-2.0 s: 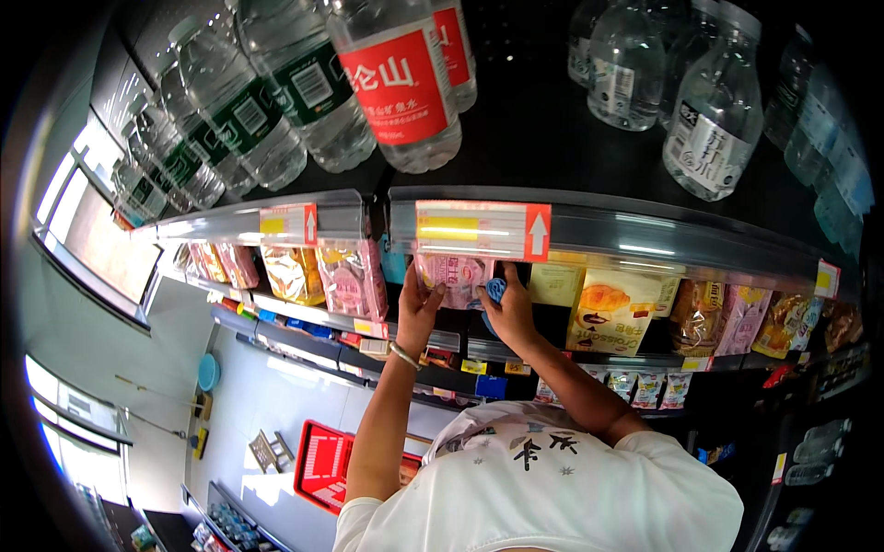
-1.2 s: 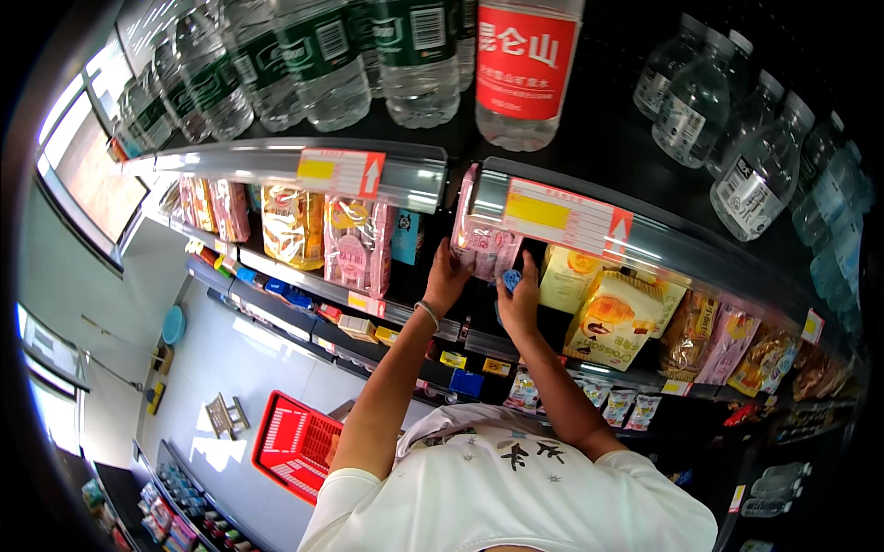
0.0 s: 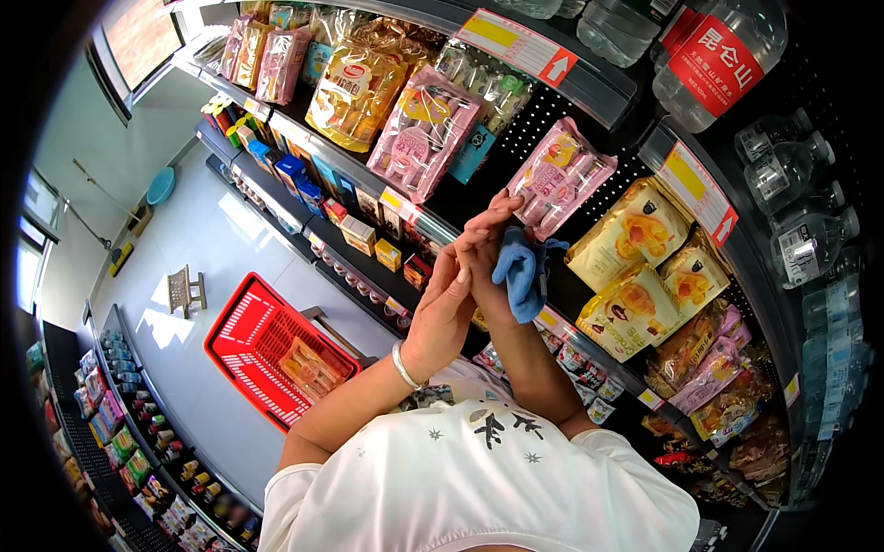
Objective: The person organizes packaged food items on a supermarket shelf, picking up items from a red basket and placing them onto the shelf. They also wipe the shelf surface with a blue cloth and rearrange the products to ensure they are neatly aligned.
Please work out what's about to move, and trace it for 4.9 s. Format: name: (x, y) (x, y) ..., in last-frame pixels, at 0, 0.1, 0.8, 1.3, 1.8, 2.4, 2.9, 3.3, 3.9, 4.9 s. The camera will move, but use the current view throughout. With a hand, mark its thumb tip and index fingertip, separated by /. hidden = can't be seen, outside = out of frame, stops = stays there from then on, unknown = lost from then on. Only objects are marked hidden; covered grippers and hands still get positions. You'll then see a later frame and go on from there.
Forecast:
blue cloth: (522, 273) (520, 275) (488, 268) (400, 265) (330, 274) (284, 305) (338, 367) (343, 371) (329, 385) (411, 309)
orange snack roll pack: (311, 370) (311, 370) (311, 370) (311, 370) (311, 370) (311, 370) (311, 370) (314, 371) (289, 372) (389, 227)
left hand: (467, 268)/(481, 237) (461, 267)/(478, 240) (436, 289)/(445, 230) (337, 288)/(346, 244) (289, 305)/(284, 266) (279, 337)/(267, 310) (314, 392)/(312, 391) (316, 387)/(311, 390) (306, 394)/(293, 390) (379, 293)/(357, 247)
right hand: (535, 226)/(512, 190) (534, 227)/(510, 191) (501, 212)/(470, 181) (405, 207)/(368, 189) (324, 227)/(291, 220) (272, 267)/(253, 272) (319, 359)/(318, 354) (328, 367)/(328, 357) (316, 386)/(313, 361) (399, 308)/(405, 274)

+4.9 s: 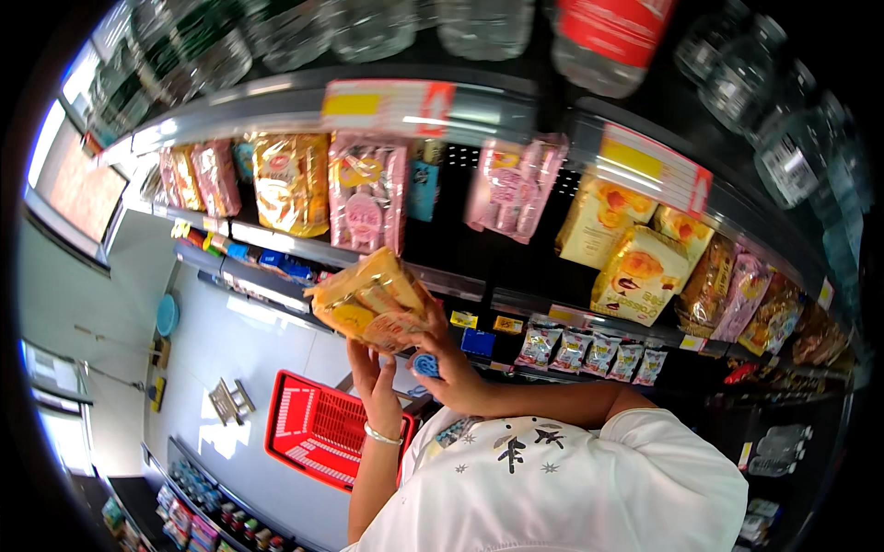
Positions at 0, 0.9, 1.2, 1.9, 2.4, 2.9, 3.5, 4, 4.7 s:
blue cloth: (425, 366) (527, 290) (521, 303) (498, 307) (418, 244) (417, 323) (355, 410) (350, 412) (382, 342)
orange snack roll pack: (373, 302) (500, 229) (504, 231) (514, 220) stops
large pink snack roll pack: (367, 192) (367, 192) (367, 192) (367, 192) (374, 184) (339, 293) (308, 427) (303, 435) (300, 421)
left hand: (392, 361)/(355, 327) (475, 260)/(455, 223) (479, 262)/(458, 223) (406, 260)/(380, 232) (360, 211)/(337, 186) (360, 338)/(301, 322) (341, 445)/(307, 448) (338, 446)/(319, 447) (351, 359)/(345, 346)
right hand: (415, 368)/(406, 338) (513, 291)/(527, 258) (506, 304)/(520, 270) (479, 311)/(484, 271) (402, 229)/(411, 195) (393, 318)/(381, 276) (346, 417)/(325, 398) (340, 419)/(328, 401) (365, 344)/(360, 330)

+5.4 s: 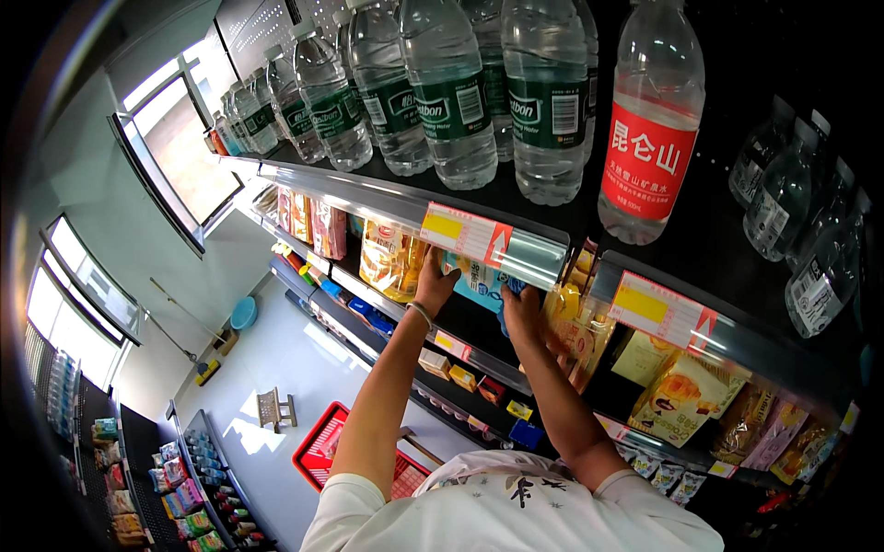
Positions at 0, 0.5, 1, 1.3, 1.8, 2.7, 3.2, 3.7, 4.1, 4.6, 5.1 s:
blue cloth: (510, 297) (509, 297) (508, 327) (447, 369) (414, 441) (404, 466) (407, 449) (431, 363) (439, 308) (433, 314) (407, 341)
blue snack pack: (478, 282) (477, 283) (472, 273) (390, 334) (384, 445) (360, 456) stops
golden bread bag: (392, 258) (392, 258) (392, 258) (392, 258) (392, 258) (392, 258) (392, 258) (392, 258) (392, 258) (398, 282) (345, 306)
left hand: (457, 273)/(444, 246) (461, 270)/(452, 247) (438, 304)/(418, 273) (378, 370)/(350, 341) (370, 480)/(346, 469) (379, 481)/(374, 472) (389, 457)/(390, 447) (384, 389)/(382, 376) (376, 287)/(355, 265) (387, 254)/(381, 239) (338, 339)/(305, 312)
right hand: (501, 286)/(519, 269) (501, 290)/(521, 272) (492, 320)/(519, 294) (433, 367)/(445, 330) (405, 445)/(395, 422) (394, 473)/(391, 463) (394, 449)/(391, 443) (419, 348)/(422, 334) (431, 292)/(440, 278) (429, 285)/(440, 276) (396, 331)/(401, 301)

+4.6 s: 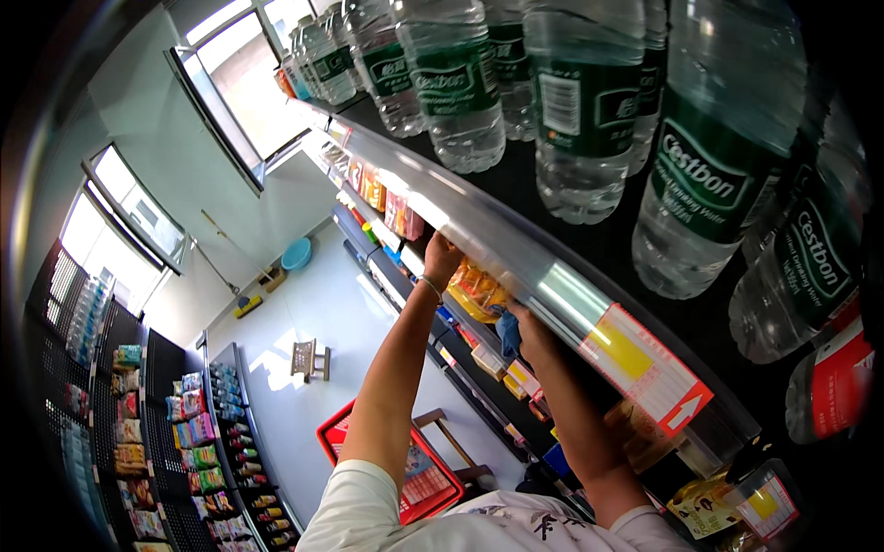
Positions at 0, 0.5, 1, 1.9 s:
blue cloth: (507, 331) (476, 373) (447, 463) (448, 470)
golden bread bag: (477, 290) (411, 327) (395, 473) (390, 472)
left hand: (466, 246)/(462, 226) (394, 354)/(358, 315) (397, 494)/(375, 483) (396, 494)/(386, 486)
right hand: (511, 298)/(523, 286) (466, 361)/(479, 323) (431, 464)/(426, 444) (431, 471)/(432, 456)

